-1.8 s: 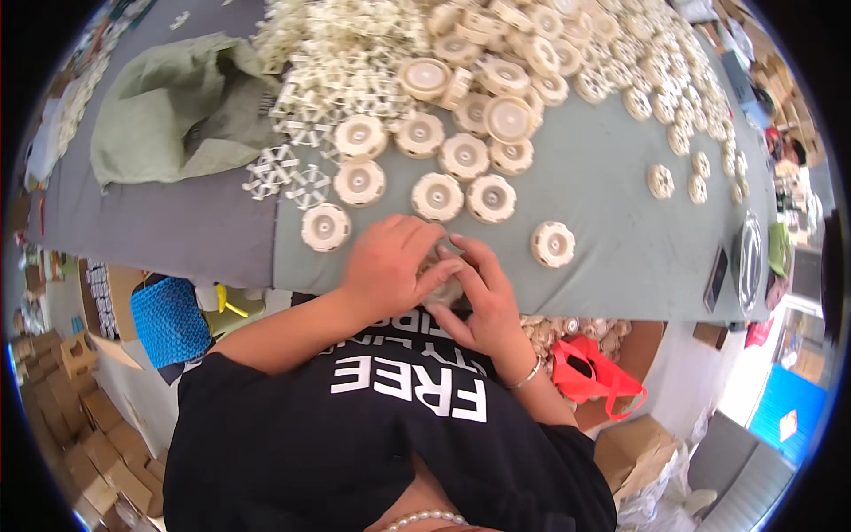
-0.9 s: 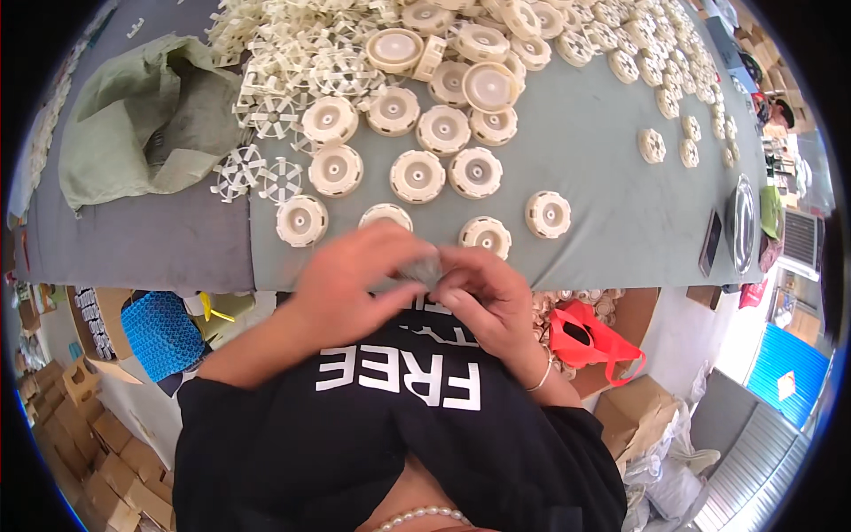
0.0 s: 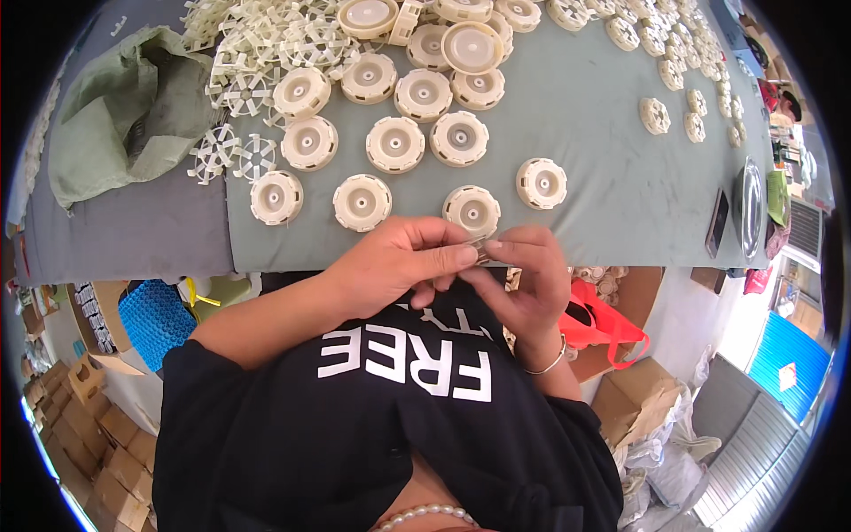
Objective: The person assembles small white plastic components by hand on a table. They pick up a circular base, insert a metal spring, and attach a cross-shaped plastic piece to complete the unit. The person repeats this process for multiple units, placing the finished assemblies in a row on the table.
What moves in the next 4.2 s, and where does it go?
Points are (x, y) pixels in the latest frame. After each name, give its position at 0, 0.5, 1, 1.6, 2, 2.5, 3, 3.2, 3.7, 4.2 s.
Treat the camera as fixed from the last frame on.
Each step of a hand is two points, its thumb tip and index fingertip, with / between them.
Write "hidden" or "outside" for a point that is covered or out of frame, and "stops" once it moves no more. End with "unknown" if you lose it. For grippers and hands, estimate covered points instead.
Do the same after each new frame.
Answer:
bunch of metal springs: (468, 254) (440, 241) (454, 254) (465, 267) (455, 259) (461, 280) (456, 270) (447, 260) (447, 245) (448, 249)
left hand: (473, 254)/(480, 256) (445, 256)/(469, 236) (451, 274)/(458, 234) (457, 262)/(469, 249) (450, 265)/(459, 257) (449, 298)/(447, 310) (449, 276)/(468, 258) (440, 271)/(457, 245) (435, 253)/(452, 226) (439, 255)/(453, 224)
right hand: (466, 272)/(489, 242) (548, 200)/(561, 185) (467, 272)/(475, 260) (475, 274)/(484, 271) (463, 274)/(474, 259) (473, 285)/(485, 264) (461, 295)/(467, 284) (459, 286)/(465, 275) (457, 264)/(473, 251) (467, 265)/(465, 231)

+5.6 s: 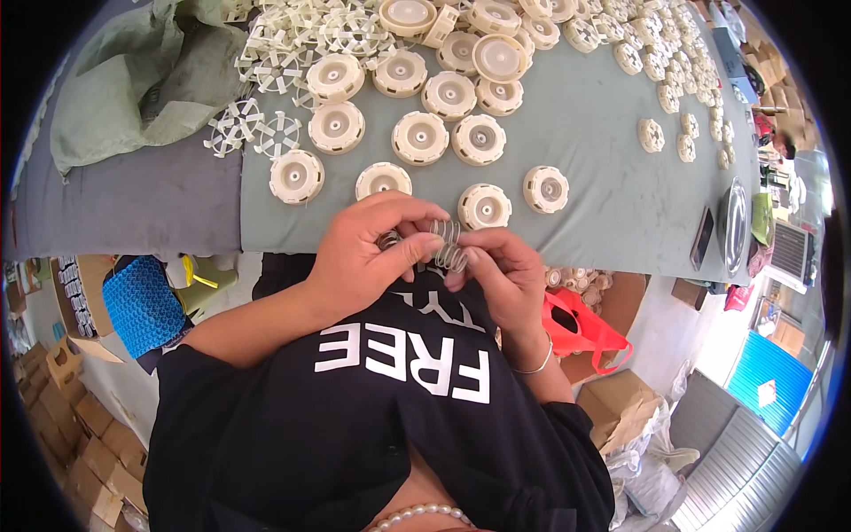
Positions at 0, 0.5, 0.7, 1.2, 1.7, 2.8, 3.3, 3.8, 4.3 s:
bunch of metal springs: (440, 243) (434, 237) (437, 248) (442, 248) (375, 241) hidden hidden hidden hidden
white spoked plastic piece: (277, 134) (277, 134) (277, 134) (277, 134) (277, 134) (277, 134) (411, 151) (521, 181) (593, 209)
bunch of white spoked plastic pieces: (235, 128) (235, 128) (235, 128) (235, 128) (235, 128) (235, 124) (229, 137) (238, 127) (231, 147)
metal coil spring: hidden hidden hidden hidden (439, 175) (454, 98) (448, 93) stops
left hand: (431, 238)/(439, 217) (430, 233)/(435, 218) (432, 238)/(438, 240) (431, 233)/(445, 239) (392, 185)/(427, 201) (245, 127)/(243, 94) (245, 145)/(230, 108) (234, 132)/(227, 102) (245, 160)/(233, 115)
right hand: (466, 253)/(454, 239) (449, 260)/(452, 231) (476, 240)/(477, 221) (496, 226)/(502, 215) (441, 196)/(445, 164) (449, 102)/(459, 81) (268, 142)/(276, 129) (398, 96)/(385, 44) (588, 233)/(609, 201)

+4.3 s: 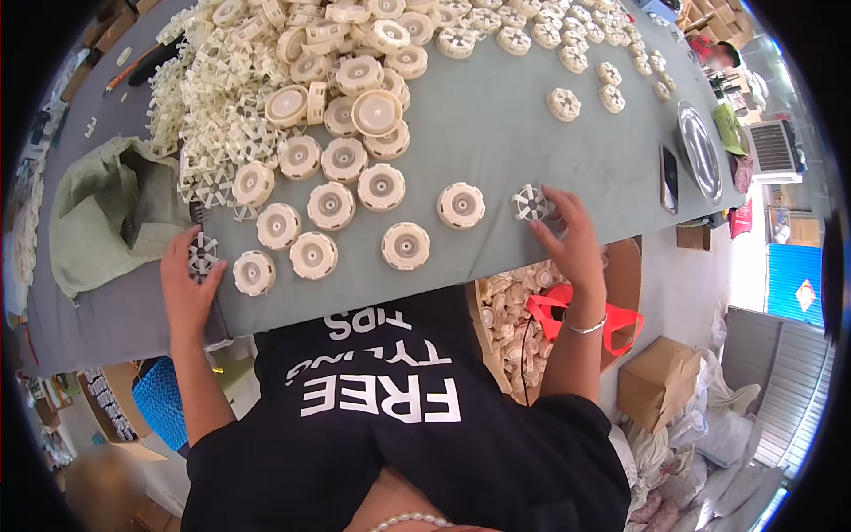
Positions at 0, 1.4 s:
round white plastic base: (461, 205) (500, 162)
bunch of white spoked plastic pieces: (202, 255) (281, 279)
left hand: (217, 264)/(196, 230) (253, 258)/(303, 232)
right hand: (536, 227)/(545, 188) (469, 219)/(487, 152)

